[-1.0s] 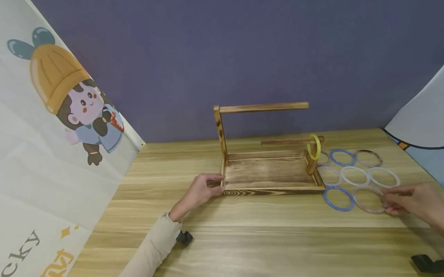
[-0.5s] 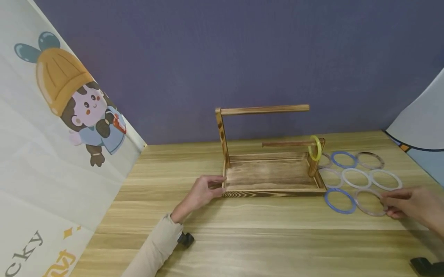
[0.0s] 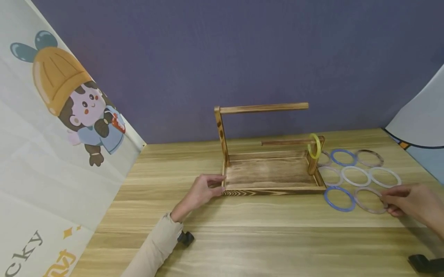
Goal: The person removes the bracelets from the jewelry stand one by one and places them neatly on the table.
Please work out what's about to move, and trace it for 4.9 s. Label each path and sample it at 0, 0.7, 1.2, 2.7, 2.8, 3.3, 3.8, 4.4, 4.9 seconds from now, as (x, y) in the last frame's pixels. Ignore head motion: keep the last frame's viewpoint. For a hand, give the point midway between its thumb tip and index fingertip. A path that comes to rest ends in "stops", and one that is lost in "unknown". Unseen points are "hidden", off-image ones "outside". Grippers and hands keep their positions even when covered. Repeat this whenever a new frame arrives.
yellow bangle bracelet: (314, 146) (314, 146) (314, 146) (313, 144) (313, 143) (307, 143) (301, 144) (285, 143) (270, 142)
right hand: (388, 198) (384, 194) (362, 168) (322, 148) (322, 147) (318, 147) (313, 147) (294, 145) (279, 144)

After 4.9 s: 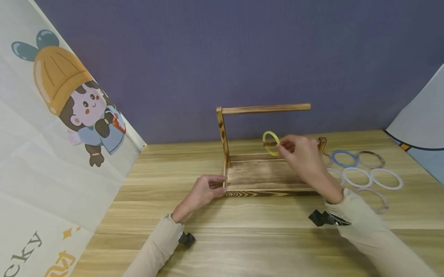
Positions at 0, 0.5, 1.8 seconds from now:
yellow bangle bracelet: (271, 143) (264, 144) (349, 175)
right hand: (281, 145) (275, 144) (371, 172)

